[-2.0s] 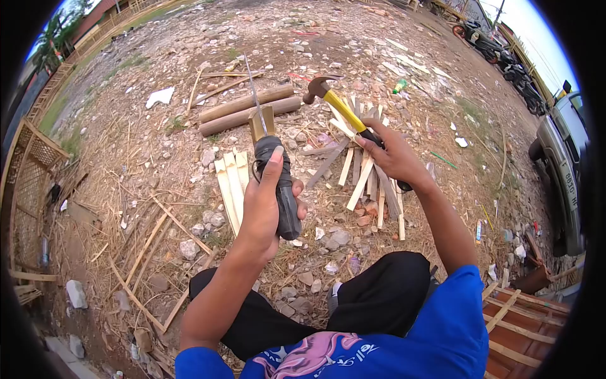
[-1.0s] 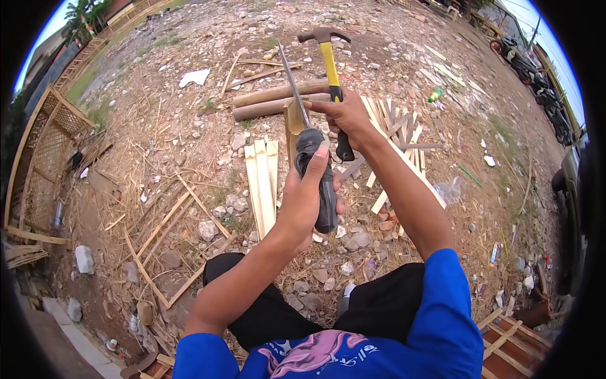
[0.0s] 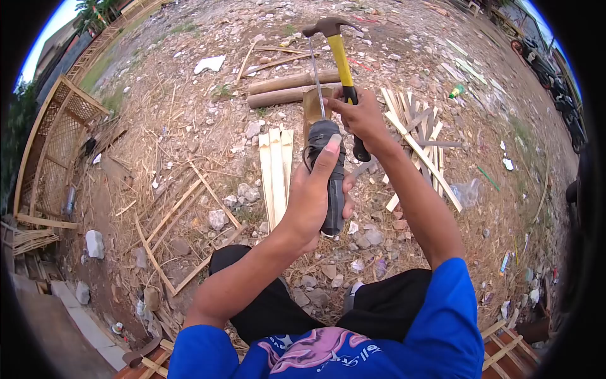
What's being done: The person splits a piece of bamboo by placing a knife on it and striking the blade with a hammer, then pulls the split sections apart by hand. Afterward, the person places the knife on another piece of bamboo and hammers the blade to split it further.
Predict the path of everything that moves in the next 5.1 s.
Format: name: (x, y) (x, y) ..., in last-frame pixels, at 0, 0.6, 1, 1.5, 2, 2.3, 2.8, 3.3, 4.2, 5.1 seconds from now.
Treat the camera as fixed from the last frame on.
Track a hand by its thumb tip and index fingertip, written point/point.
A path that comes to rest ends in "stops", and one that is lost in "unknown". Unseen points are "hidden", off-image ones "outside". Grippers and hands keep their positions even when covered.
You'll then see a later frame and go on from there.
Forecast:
knife with black wrapped handle: (324, 132) (314, 130) (314, 130) (319, 131) (315, 131) (315, 132) (318, 133) (316, 138) (314, 140) (305, 133)
yellow-handled claw hammer: (346, 78) (339, 77) (340, 77) (341, 79) (340, 79) (340, 80) (341, 79) (343, 78) (342, 82) (370, 71)
left hand: (331, 140)/(341, 160) (318, 138)/(335, 164) (318, 137)/(334, 162) (324, 137)/(338, 162) (318, 138)/(332, 159) (318, 140)/(333, 159) (322, 141)/(335, 164) (323, 144)/(333, 167) (316, 145)/(333, 165) (311, 139)/(325, 165)
right hand: (323, 101)/(334, 104) (314, 102)/(324, 105) (315, 103)/(323, 106) (316, 102)/(324, 105) (314, 102)/(322, 105) (315, 101)/(324, 103) (316, 102)/(325, 105) (317, 103)/(325, 104) (316, 103)/(324, 106) (377, 88)/(376, 85)

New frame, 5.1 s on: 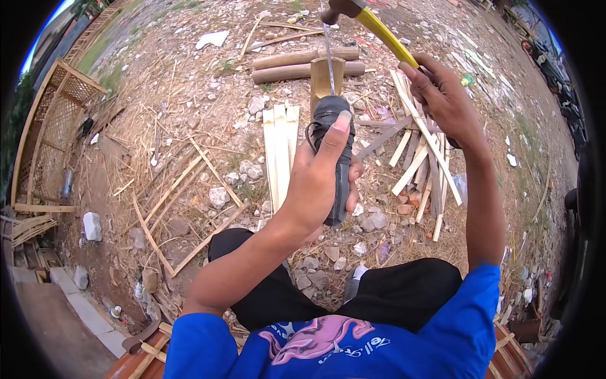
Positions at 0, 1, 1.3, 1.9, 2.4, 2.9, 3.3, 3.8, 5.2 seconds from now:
yellow-handled claw hammer: (398, 50) (428, 25) (429, 21) (401, 45) (449, 22) (402, 60) (401, 60) (433, 36) (409, 59)
right hand: (406, 69)/(402, 66) (433, 45)/(420, 42) (430, 40)/(415, 36) (411, 61)/(408, 56) (451, 32)/(431, 28) (416, 75)/(413, 66) (408, 77)/(408, 71) (437, 48)/(422, 45) (416, 73)/(413, 62)

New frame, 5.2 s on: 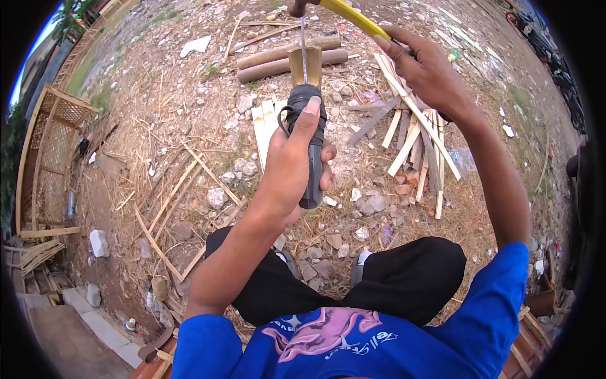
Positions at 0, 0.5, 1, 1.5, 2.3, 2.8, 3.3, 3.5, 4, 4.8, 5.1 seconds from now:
knife with black wrapped handle: (306, 97) (310, 97) (309, 97) (309, 98) (307, 98) (304, 97) (310, 101) (311, 101) (314, 103) (322, 107) (325, 108)
yellow-handled claw hammer: (374, 31) (376, 32) (403, 16) (372, 31) outside (379, 26) (371, 50) (407, 8) (372, 50) (385, 57) (386, 59)
left hand: (311, 101)/(323, 123) (317, 102)/(325, 125) (318, 99)/(323, 124) (318, 104)/(324, 131) (316, 104)/(322, 126) (312, 101)/(319, 125) (319, 107)/(324, 130) (319, 106)/(322, 131) (322, 108)/(325, 131) (332, 114)/(331, 133) (336, 115)/(335, 133)
right hand: (382, 44)/(380, 35) (381, 44)/(378, 36) (395, 38)/(389, 29) (386, 42)/(379, 24) (417, 9)/outside (390, 51)/(388, 39) (387, 70)/(385, 49) (409, 24)/(400, 10) (388, 55)/(385, 33) (391, 71)/(391, 51) (409, 65)/(406, 45)

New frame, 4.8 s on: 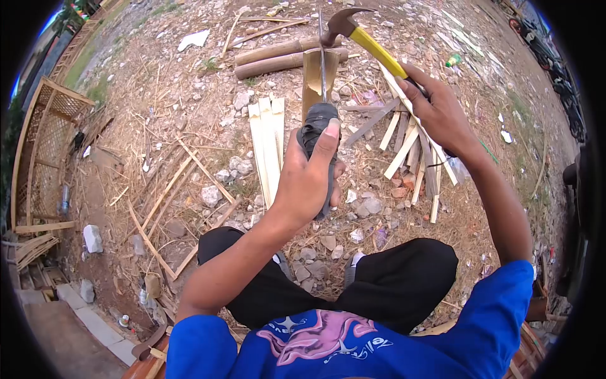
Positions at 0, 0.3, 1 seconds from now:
yellow-handled claw hammer: (390, 63) (392, 65) (400, 50)
right hand: (396, 78)/(397, 56) (415, 72)/(413, 51) (408, 72)/(407, 53)

